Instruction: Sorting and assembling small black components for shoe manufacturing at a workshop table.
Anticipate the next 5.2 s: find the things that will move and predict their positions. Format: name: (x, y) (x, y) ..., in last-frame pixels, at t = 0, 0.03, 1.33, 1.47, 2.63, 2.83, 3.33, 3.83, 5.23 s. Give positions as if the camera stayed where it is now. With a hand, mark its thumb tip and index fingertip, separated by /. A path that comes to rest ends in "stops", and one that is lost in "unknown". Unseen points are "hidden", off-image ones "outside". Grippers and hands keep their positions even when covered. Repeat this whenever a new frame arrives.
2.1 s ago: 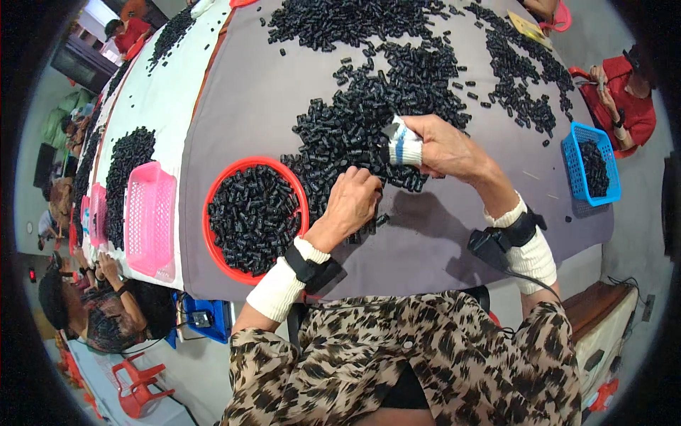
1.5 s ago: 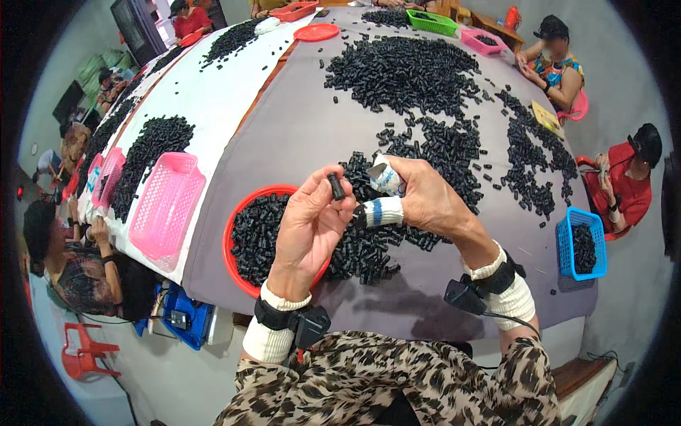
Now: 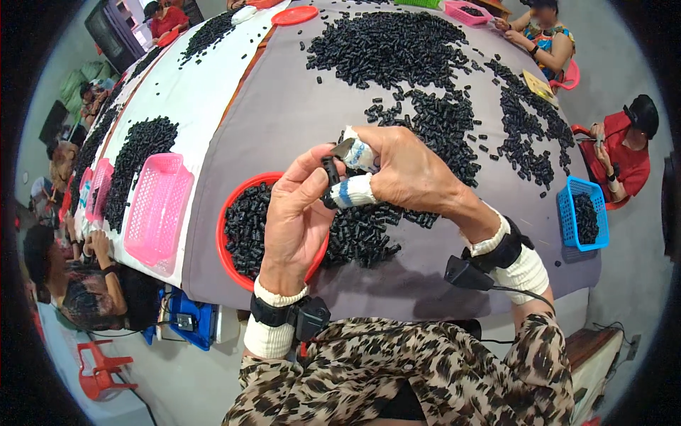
small cloth-wrapped trimming blade: (346, 148) (346, 149) (346, 168) (347, 169) (355, 169) (354, 170) (354, 175) (354, 183) (361, 175)
small black cylindrical component: (331, 170) (332, 171) (343, 182) (345, 184) (353, 186) (353, 187) (354, 190) stops
left hand: (317, 169)/(325, 144) (317, 169)/(325, 145) (325, 176)/(333, 154) (327, 178)/(335, 155) (331, 178)/(342, 157) (334, 181)/(344, 161) (336, 183)/(343, 164) stops
right hand: (339, 190)/(350, 167) (339, 192)/(350, 168) (349, 197)/(361, 186) (352, 199)/(362, 189) (358, 210)/(369, 189) (356, 211)/(368, 190) (353, 215)/(368, 194) (359, 212)/(369, 198) (362, 213)/(373, 197)

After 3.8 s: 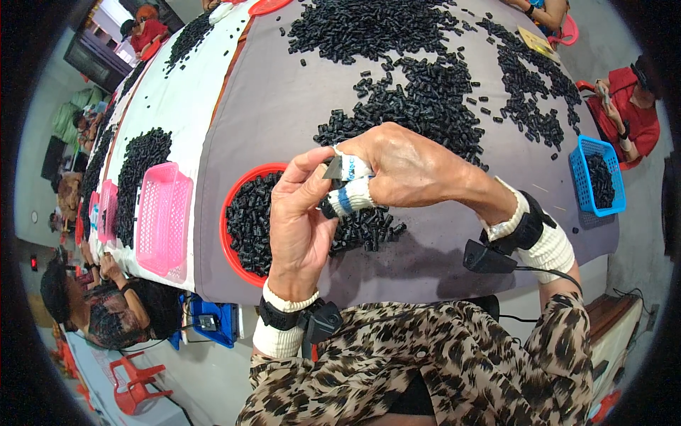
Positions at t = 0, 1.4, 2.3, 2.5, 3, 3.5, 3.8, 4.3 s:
small cloth-wrapped trimming blade: (335, 168) (340, 159) (338, 171) (341, 152) (345, 146) (355, 132) (383, 124) (411, 136)
left hand: (317, 174)/(320, 151) (316, 173)/(321, 149) (318, 178)/(320, 152) (314, 169)/(322, 147) (323, 158)/(334, 146) (275, 182)/(276, 167) (315, 192)/(314, 181) (373, 188)/(371, 180)
right hand: (343, 200)/(355, 182) (345, 200)/(358, 181) (346, 202)/(358, 183) (344, 199)/(354, 179) (348, 188)/(360, 168) (349, 173)/(374, 162) (371, 155)/(393, 157) (413, 162)/(415, 166)

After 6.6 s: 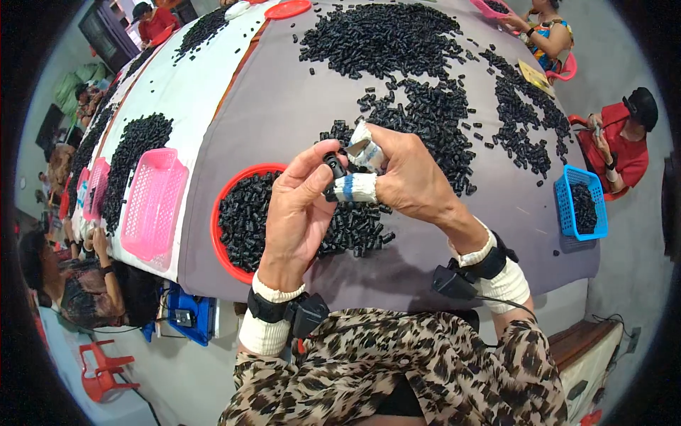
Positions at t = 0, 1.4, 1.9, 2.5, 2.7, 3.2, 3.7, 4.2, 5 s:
small cloth-wrapped trimming blade: (360, 146) (348, 160) (350, 155) (347, 166) (349, 171) (411, 134) (411, 150) (401, 153) (344, 144)
small black cylindrical component: (334, 166) (345, 173) (341, 169) (345, 176) (338, 175) hidden hidden hidden hidden
small black cylindrical component: hidden hidden hidden hidden hidden hidden hidden (332, 165) (312, 167)
left hand: (322, 167)/(332, 144) (330, 164)/(340, 148) (322, 164)/(333, 145) (331, 166)/(338, 150) (326, 167)/(334, 151) (320, 193)/(320, 185) (372, 201)/(373, 193) (326, 161)/(333, 149) (294, 166)/(302, 150)
right hand: (342, 183)/(359, 162) (351, 189)/(364, 175) (344, 194)/(358, 177) (347, 203)/(361, 183) (350, 202)/(362, 184) (411, 147)/(413, 156) (420, 172)/(418, 173) (390, 178)/(396, 174) (326, 180)/(343, 165)

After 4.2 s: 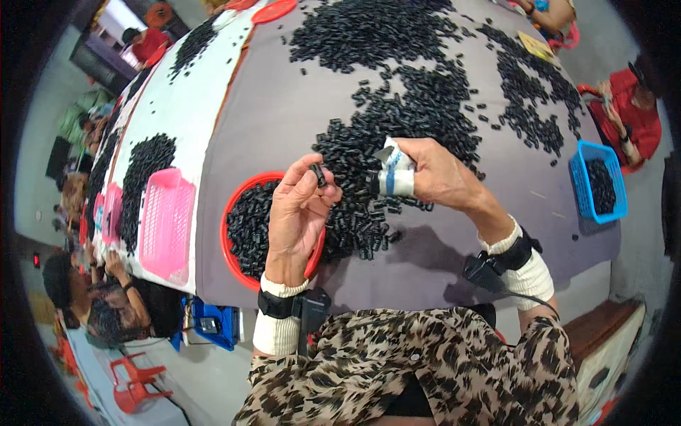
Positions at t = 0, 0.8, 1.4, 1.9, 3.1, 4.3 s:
small cloth-wrapped trimming blade: (386, 154) (320, 157) (326, 136) (323, 152) (342, 153) (331, 175)
small black cylindrical component: (318, 175) (291, 185) (309, 178) (291, 178) (325, 174) (326, 187)
left hand: (311, 172)/(317, 158) (273, 186)/(280, 168) (299, 188)/(300, 167) (276, 181)/(283, 158) (305, 172)/(320, 150) (311, 179)/(320, 161)
right hand: (377, 183)/(385, 177) (306, 197)/(323, 177) (316, 174)/(316, 164) (312, 202)/(326, 170) (328, 195)/(345, 175) (332, 214)/(334, 187)

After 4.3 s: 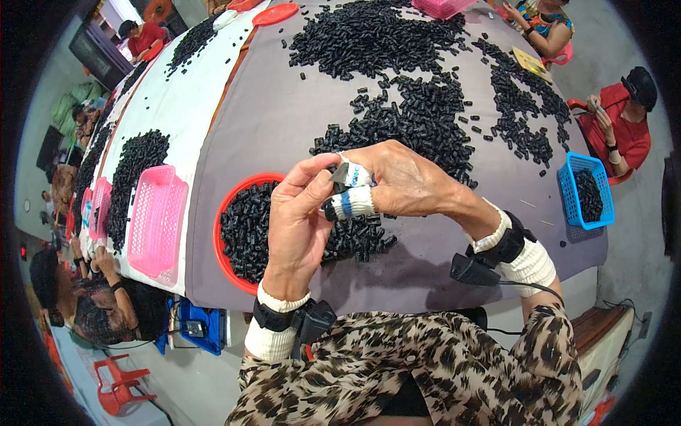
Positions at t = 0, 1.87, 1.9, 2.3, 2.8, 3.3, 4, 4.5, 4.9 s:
small cloth-wrapped trimming blade: (340, 173) (357, 167) (357, 167) (357, 171) (362, 159) (364, 156) (354, 167) stops
small black cylindrical component: (337, 183) (353, 182) (352, 182) (354, 186) (349, 177) (354, 176) (350, 182) stops
left hand: (323, 174)/(332, 157) (334, 171)/(347, 153) (335, 172)/(347, 153) (338, 175)/(347, 157) (333, 168)/(345, 152) (344, 167)/(353, 151) (331, 173)/(344, 156) (333, 170)/(347, 152) (336, 170)/(351, 155)
right hand: (341, 211)/(341, 185) (355, 207)/(365, 186) (355, 206)/(367, 186) (355, 207)/(364, 190) (353, 200)/(365, 185) (360, 196)/(369, 178) (359, 203)/(363, 187) stops

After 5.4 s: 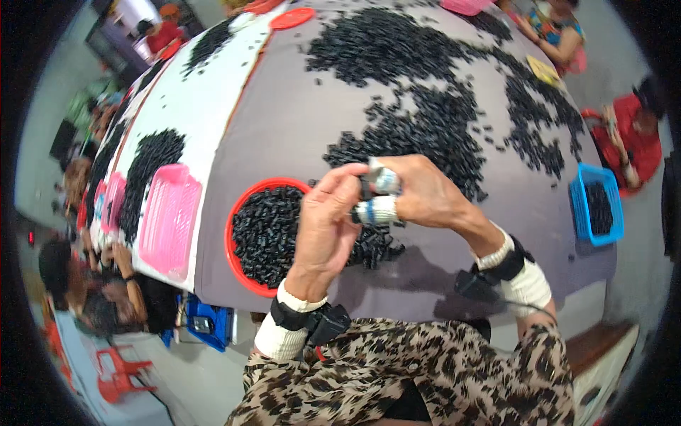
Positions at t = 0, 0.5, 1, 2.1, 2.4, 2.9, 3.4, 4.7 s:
small cloth-wrapped trimming blade: (375, 175) (381, 197) (375, 204) (360, 200) (358, 202) (373, 185) (390, 183) (414, 161)
small black cylindrical component: (364, 189) (370, 203) (363, 212) (344, 215) (353, 216) (372, 198) (382, 189) hidden
left hand: (352, 180)/(360, 166) (366, 209)/(369, 195) (354, 210)/(359, 201) (325, 212)/(342, 191) (337, 210)/(351, 189) (364, 189)/(369, 173) (376, 181)/(381, 168) (284, 199)/(283, 188)
right hand: (366, 211)/(378, 189) (361, 229)/(371, 212) (355, 232)/(369, 215) (349, 243)/(367, 218) (355, 247)/(369, 219) (370, 219)/(381, 208) (386, 214)/(393, 207) (407, 181)/(415, 182)

